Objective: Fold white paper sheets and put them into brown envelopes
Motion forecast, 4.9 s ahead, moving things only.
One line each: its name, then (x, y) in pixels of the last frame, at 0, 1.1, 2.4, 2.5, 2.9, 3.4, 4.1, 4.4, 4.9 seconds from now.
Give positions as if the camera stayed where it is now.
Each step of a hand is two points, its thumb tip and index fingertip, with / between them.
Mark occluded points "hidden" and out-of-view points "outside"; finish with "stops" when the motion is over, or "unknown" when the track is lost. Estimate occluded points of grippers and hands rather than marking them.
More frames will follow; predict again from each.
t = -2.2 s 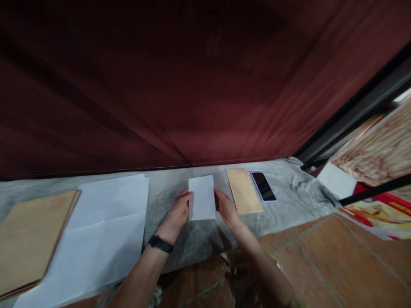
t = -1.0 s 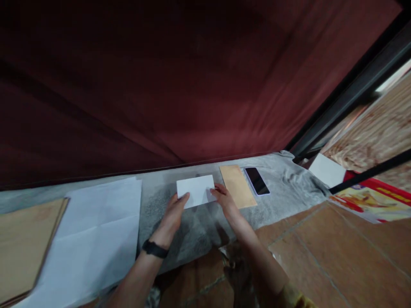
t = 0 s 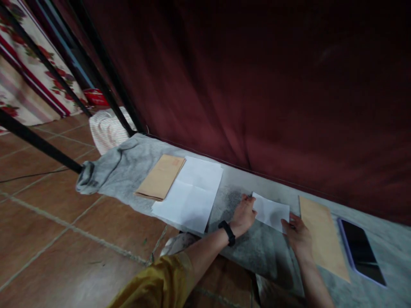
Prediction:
left hand: (254, 213)/(258, 202) (253, 212)/(256, 206) (260, 213)/(258, 198) (261, 214)/(258, 198) (263, 219)/(257, 200) (262, 219)/(258, 201) (262, 215)/(258, 199) stops

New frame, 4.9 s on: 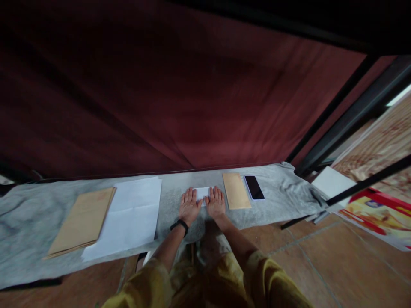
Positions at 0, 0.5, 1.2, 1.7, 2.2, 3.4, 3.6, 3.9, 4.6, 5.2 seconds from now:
folded white paper sheet: (202, 196) (203, 193) (202, 196) (202, 196) (202, 195) (203, 195) (203, 195) (204, 194) (203, 200) (205, 205)
left hand: (200, 199)/(195, 190) (195, 200)/(194, 190) (191, 206)/(187, 196) (201, 218)/(196, 205) (200, 219)/(195, 206) (200, 209)/(193, 198) (200, 209)/(194, 198) (196, 209)/(191, 196) (193, 212)/(196, 209) (192, 221)/(201, 212)
right hand: (207, 197)/(212, 188) (199, 198)/(201, 190) (206, 196)/(211, 187) (206, 196)/(211, 187) (206, 196)/(212, 186) (214, 194)/(215, 188) (215, 196)/(213, 192) (216, 200)/(213, 197) (218, 205)/(217, 199) (215, 219)/(210, 209)

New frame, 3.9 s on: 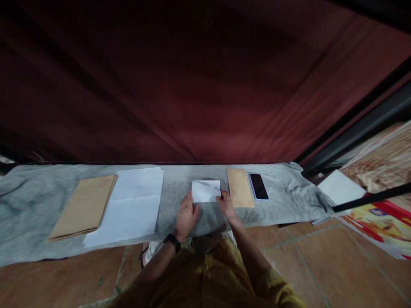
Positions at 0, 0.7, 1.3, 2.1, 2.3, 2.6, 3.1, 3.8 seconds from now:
folded white paper sheet: (206, 191) (205, 197) (207, 202) (207, 191) (207, 191) (209, 188) (208, 201) (209, 195)
left hand: (197, 206)/(193, 193) (194, 208)/(197, 206) (193, 217)/(202, 209) (193, 194)/(193, 195) (192, 192)/(192, 195) (191, 195)/(192, 193) (189, 214)/(199, 211) (195, 201)/(194, 193)
right hand: (218, 198)/(215, 195) (220, 204)/(220, 197) (216, 217)/(212, 207) (222, 192)/(220, 193) (221, 192)/(219, 190) (221, 195)/(220, 193) (220, 213)/(216, 207) (220, 201)/(223, 189)

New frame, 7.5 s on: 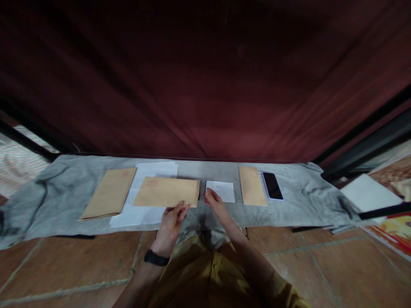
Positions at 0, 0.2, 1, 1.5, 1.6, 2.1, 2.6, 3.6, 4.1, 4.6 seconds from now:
brown envelope: (167, 192) (170, 195) (181, 211) (180, 209) (182, 211) (185, 209) (183, 206) (195, 211) (194, 211) (170, 200)
left hand: (185, 204)/(180, 207) (186, 206)/(181, 208) (191, 231)/(193, 195) (188, 226)/(192, 195) (189, 226)/(196, 196) (189, 225)/(193, 195) (190, 219)/(193, 192) (198, 223)/(214, 206) (194, 226)/(210, 205) (168, 212)/(184, 186)

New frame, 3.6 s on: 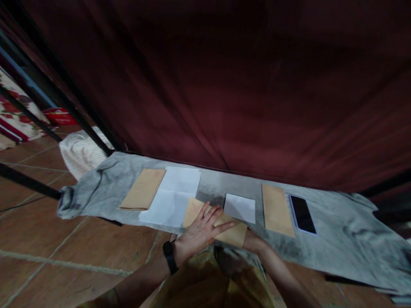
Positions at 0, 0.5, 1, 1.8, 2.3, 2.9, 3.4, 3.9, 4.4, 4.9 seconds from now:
brown envelope: (215, 223) (213, 223) (192, 206) (178, 198) (179, 198) (184, 196) (188, 193) (193, 196) (182, 199) (179, 200)
left hand: (215, 236)/(235, 223) (211, 239)/(231, 221) (189, 218)/(207, 196) (177, 212)/(190, 187) (179, 212)/(193, 189) (186, 203)/(203, 191) (193, 199)/(212, 190) (200, 202)/(215, 196) (183, 216)/(197, 189) (213, 216)/(213, 194)
right hand: (221, 217)/(221, 210) (200, 227)/(200, 208) (213, 220)/(208, 217) (236, 216)/(234, 207) (236, 213)/(236, 202) (237, 213)/(238, 203) (235, 217)/(238, 205) (235, 217)/(238, 205) (234, 214)/(240, 203) (240, 211)/(246, 201)

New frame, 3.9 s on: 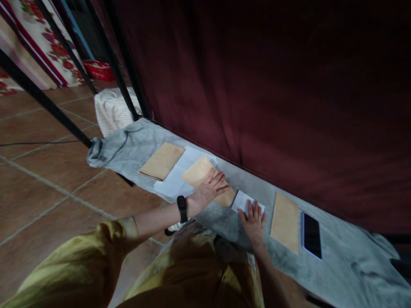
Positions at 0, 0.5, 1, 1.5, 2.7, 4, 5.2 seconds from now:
folded white paper sheet: (248, 205) (248, 205) (247, 205) (247, 207) (246, 206) (236, 198) hidden
brown envelope: (209, 181) (195, 180) (194, 181) (195, 181) (195, 181) (198, 182) (228, 194)
left hand: (214, 190)/(230, 188) (193, 197)/(212, 176) (223, 206)/(228, 186) (237, 207)/(237, 198) (217, 204)/(224, 180) (203, 199)/(215, 174) (232, 204)/(253, 201)
right hand: (241, 214)/(247, 203) (241, 211)/(250, 202) (248, 210)/(256, 203) (259, 214)/(266, 206) (258, 213)/(254, 212) (248, 204)/(245, 208) (247, 215)/(245, 219)

